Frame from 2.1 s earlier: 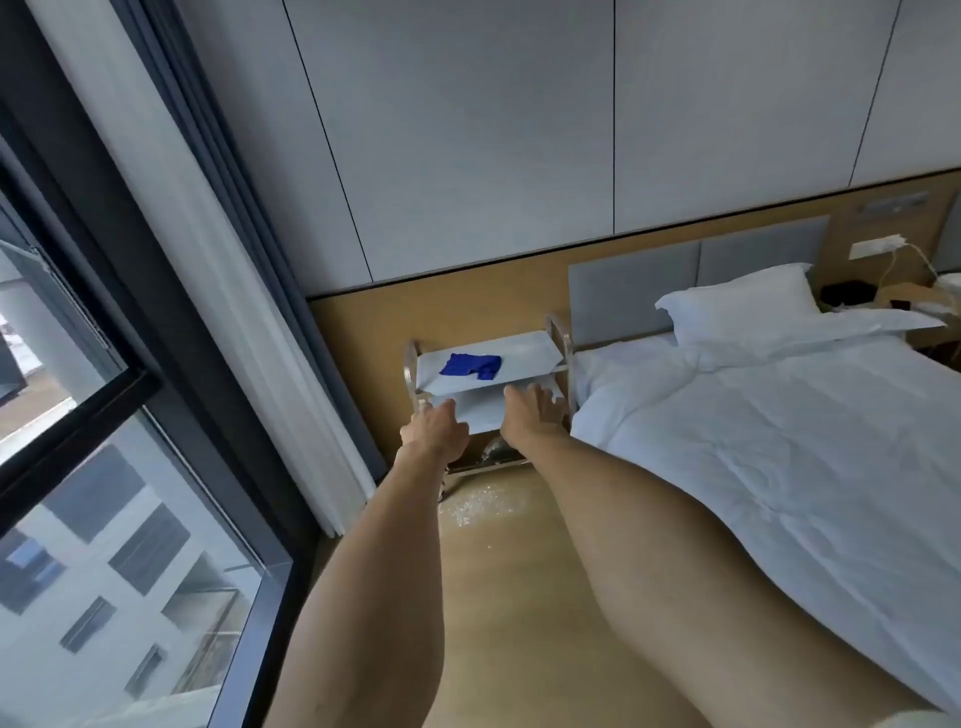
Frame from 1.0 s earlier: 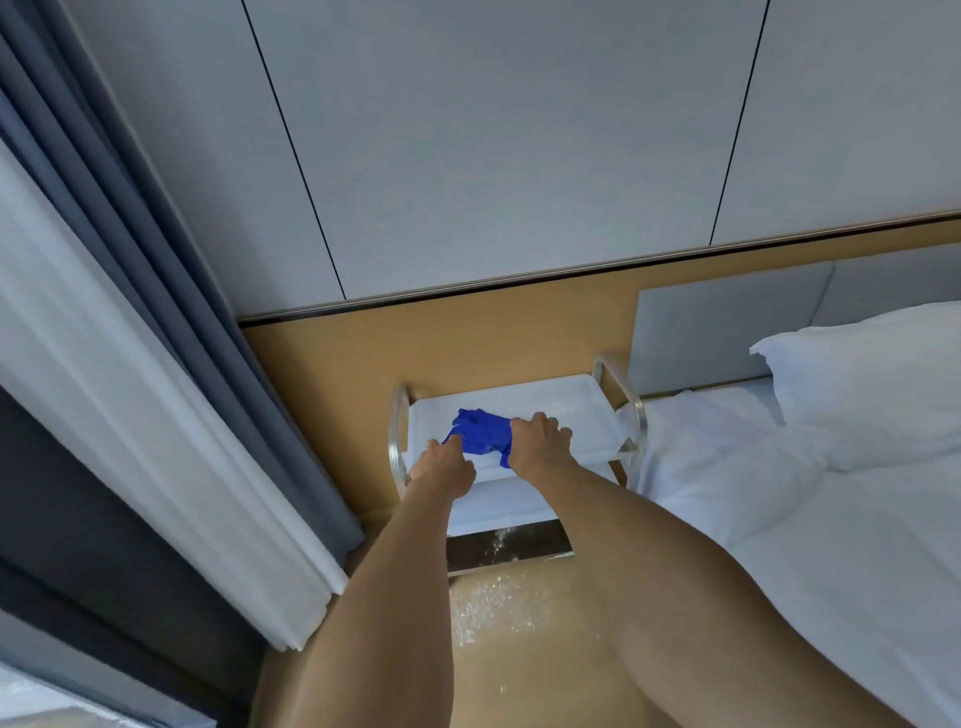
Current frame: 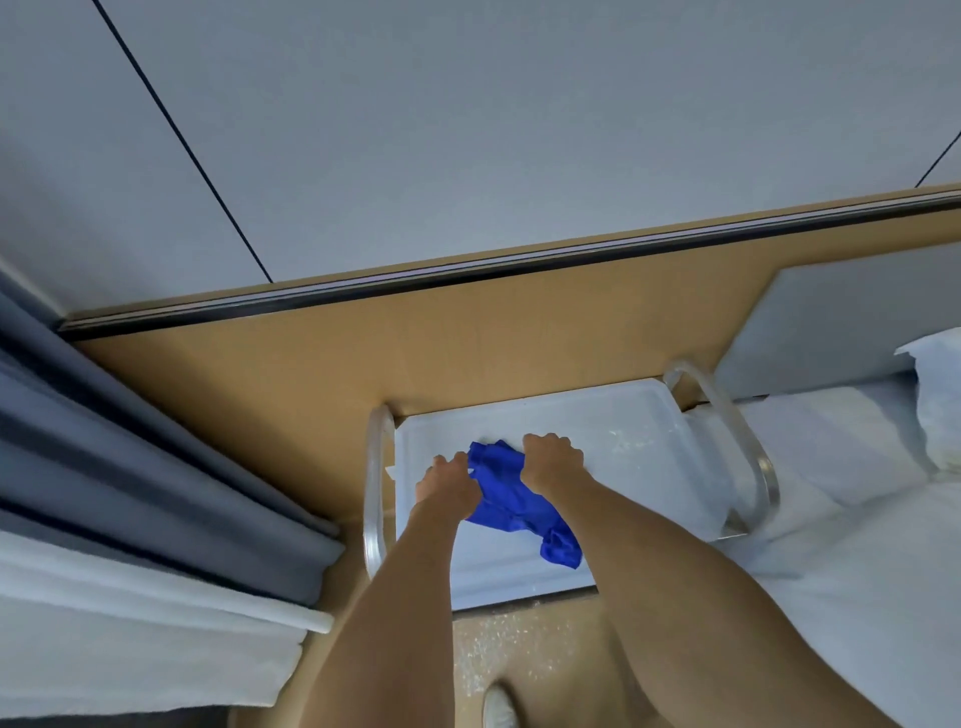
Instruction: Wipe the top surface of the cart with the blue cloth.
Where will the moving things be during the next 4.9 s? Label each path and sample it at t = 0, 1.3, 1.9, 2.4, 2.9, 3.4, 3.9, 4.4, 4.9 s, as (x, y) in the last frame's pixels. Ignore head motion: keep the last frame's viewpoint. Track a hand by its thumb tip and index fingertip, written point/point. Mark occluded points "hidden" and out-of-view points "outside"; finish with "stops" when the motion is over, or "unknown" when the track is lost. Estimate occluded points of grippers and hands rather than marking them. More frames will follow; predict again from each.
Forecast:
blue cloth: (515, 500) (522, 448) (561, 483) (479, 495) (439, 427) (438, 570) (421, 448) (431, 562) (415, 452)
left hand: (463, 479)/(464, 461) (447, 477)/(417, 443) (455, 450)/(447, 431) (383, 428)/(376, 401) (377, 424)/(357, 407) (370, 429)/(355, 408) (386, 416)/(361, 408) (370, 428)/(357, 407) (383, 418)/(357, 407)
right hand: (536, 464)/(533, 452) (492, 437)/(501, 417) (535, 480)/(542, 460) (455, 490)/(475, 462) (408, 425)/(417, 416) (401, 587)/(397, 562) (386, 456)/(397, 427) (393, 606)/(387, 544) (388, 456)/(402, 428)

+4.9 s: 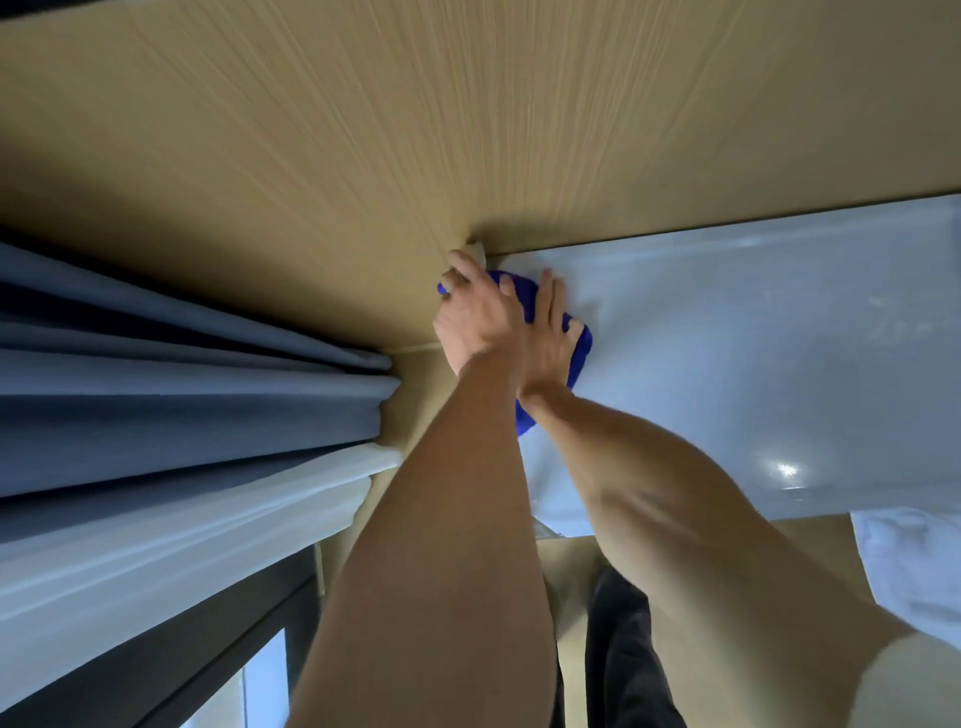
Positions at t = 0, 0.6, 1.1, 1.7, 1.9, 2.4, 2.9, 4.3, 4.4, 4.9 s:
blue cloth: (541, 330) (559, 455) (575, 321) (608, 335) (611, 290) (620, 417) (578, 328) (644, 379) (642, 392) (729, 375)
left hand: (498, 280)/(444, 255) (507, 276)/(461, 231) (498, 288)/(464, 254) (494, 286)/(466, 253) (491, 288)/(464, 250) (499, 297)/(474, 259) (490, 299)/(478, 262) (499, 299)/(478, 251) (501, 301)/(484, 248) (650, 348)/(627, 279)
right hand: (494, 333)/(515, 284) (545, 457)/(556, 419) (576, 322)/(588, 294) (619, 327)/(637, 293) (624, 283)/(643, 251) (621, 418)/(637, 379) (519, 330)/(535, 301) (638, 369)/(653, 334) (637, 401)/(651, 365) (741, 358)/(756, 329)

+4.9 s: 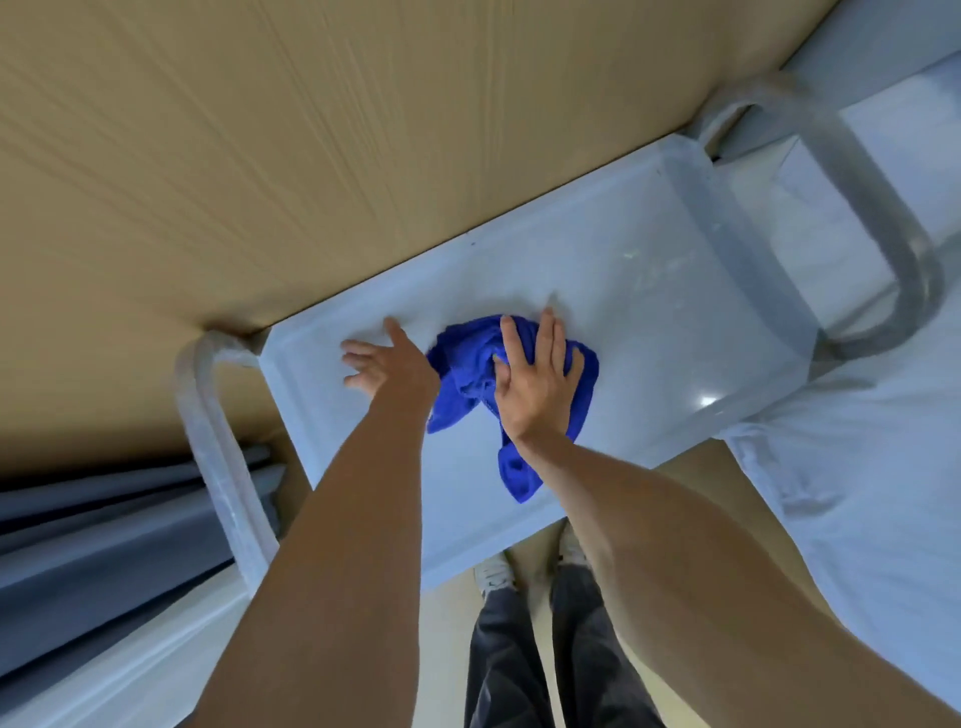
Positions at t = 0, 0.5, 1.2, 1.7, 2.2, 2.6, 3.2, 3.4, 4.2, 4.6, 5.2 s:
blue cloth: (508, 378) (536, 314) (595, 227) (587, 400) (634, 208) (635, 289) (622, 329) (612, 382) (637, 201) (622, 375) (663, 207)
left hand: (427, 378)/(381, 319) (470, 364)/(387, 314) (517, 349)/(445, 271) (501, 343)/(447, 268) (515, 349)/(445, 270) (523, 343)/(446, 267) (571, 311)/(450, 270) (567, 327)/(446, 280) (550, 341)/(436, 281) (557, 340)/(492, 266) (606, 310)/(543, 223)
right hand: (510, 359)/(517, 326) (546, 315)/(557, 290) (601, 209)/(617, 179) (592, 419)/(604, 382) (650, 192)/(646, 152) (636, 295)/(660, 267) (624, 341)/(643, 311) (612, 398)/(632, 366) (653, 187)/(666, 156) (623, 402)/(646, 369) (682, 199)/(704, 166)

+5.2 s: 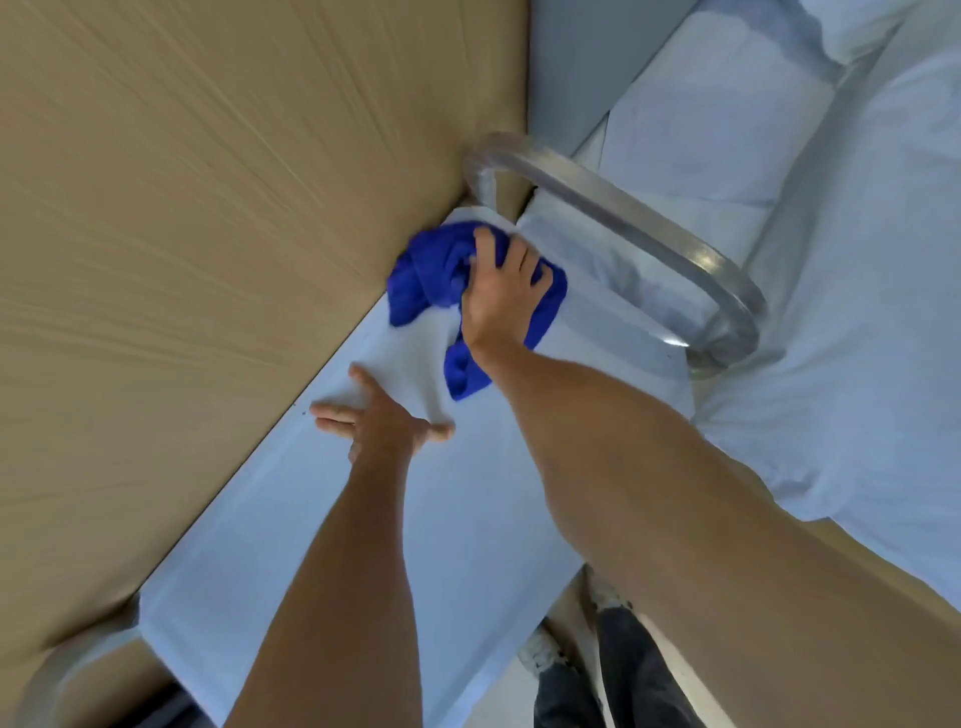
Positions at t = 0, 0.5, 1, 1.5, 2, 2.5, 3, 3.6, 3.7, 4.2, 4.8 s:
blue cloth: (468, 293) (476, 312) (502, 331) (570, 391) (554, 419) (586, 304) (642, 411) (548, 272) (549, 271) (531, 316) (485, 276)
left hand: (455, 426)/(353, 367) (454, 423)/(351, 368) (456, 422)/(352, 366) (454, 423)/(352, 369) (453, 424)/(354, 366) (509, 422)/(433, 347) (529, 424)/(463, 345) (523, 416)/(457, 338) (522, 417)/(456, 339) (516, 462)/(454, 394) (449, 472)/(328, 457)
right hand: (481, 277)/(486, 237) (485, 323)/(493, 294) (506, 322)/(511, 282) (566, 420)/(596, 387) (554, 439)/(579, 403) (598, 297)/(615, 265) (644, 463)/(677, 429) (511, 245)/(534, 224) (522, 257)/(535, 224) (472, 235)/(487, 249) (434, 268)/(438, 230)

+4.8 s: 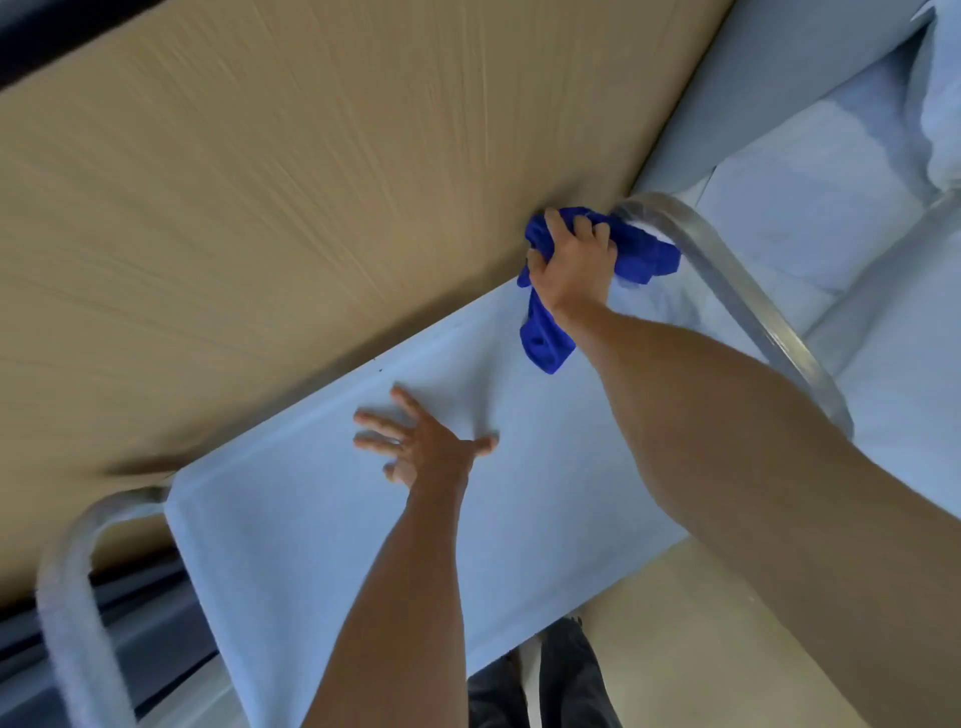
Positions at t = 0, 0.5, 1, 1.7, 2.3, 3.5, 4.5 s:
blue cloth: (583, 273) (509, 337) (612, 453) (643, 506) (648, 501) (661, 488) (503, 611)
left hand: (497, 435)/(393, 388) (497, 423)/(393, 374) (513, 594)/(447, 558) (546, 617)/(479, 591) (539, 599)/(481, 580) (479, 643)/(467, 616) outside
right hand: (541, 251)/(553, 220) (549, 369)/(544, 337) (603, 498)/(612, 474) (644, 521)/(646, 478) (652, 507)/(666, 485) (668, 499)/(692, 466) (514, 617)/(520, 588)

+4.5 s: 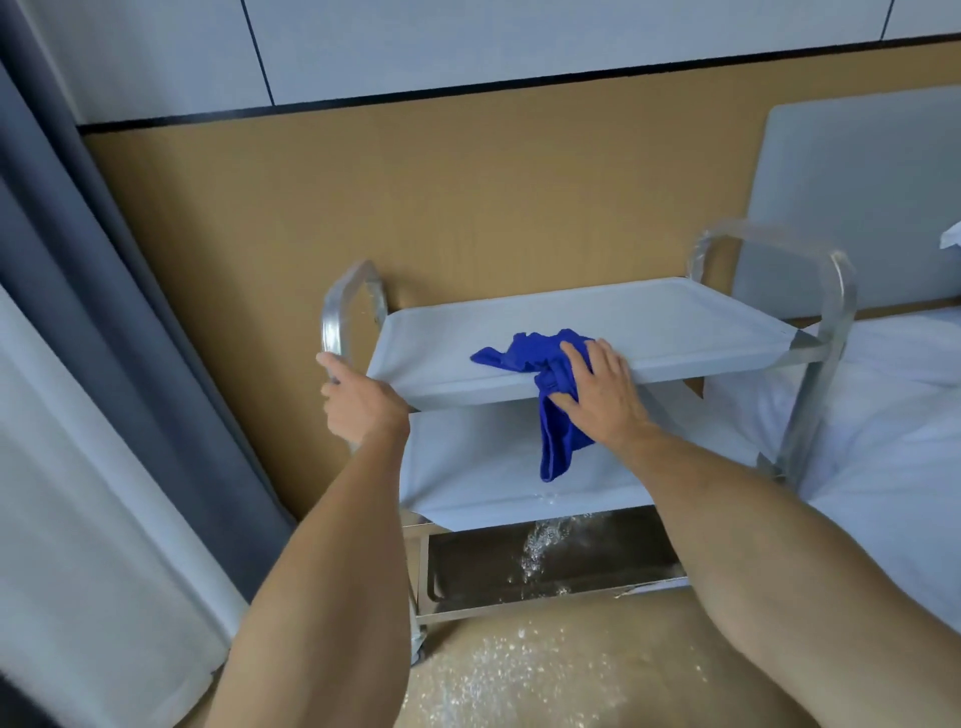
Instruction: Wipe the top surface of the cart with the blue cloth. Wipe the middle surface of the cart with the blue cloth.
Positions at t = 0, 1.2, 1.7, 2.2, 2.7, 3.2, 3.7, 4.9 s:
blue cloth: (550, 381) (601, 370) (781, 341) (678, 331) (413, 363) (491, 370) (541, 396) (668, 462)
left hand: (362, 387)/(326, 367) (484, 382)/(477, 388) (571, 363)/(566, 378) (509, 371)/(505, 358) (342, 434)/(313, 403) (406, 422)/(342, 403) (423, 442)/(416, 429) (604, 461)/(598, 445)
right hand: (556, 395)/(571, 346) (628, 401)/(623, 347) (794, 362)/(814, 317) (626, 333)/(631, 328) (387, 368)/(382, 377) (488, 391)/(503, 366) (541, 463)/(553, 425) (656, 451)/(680, 442)

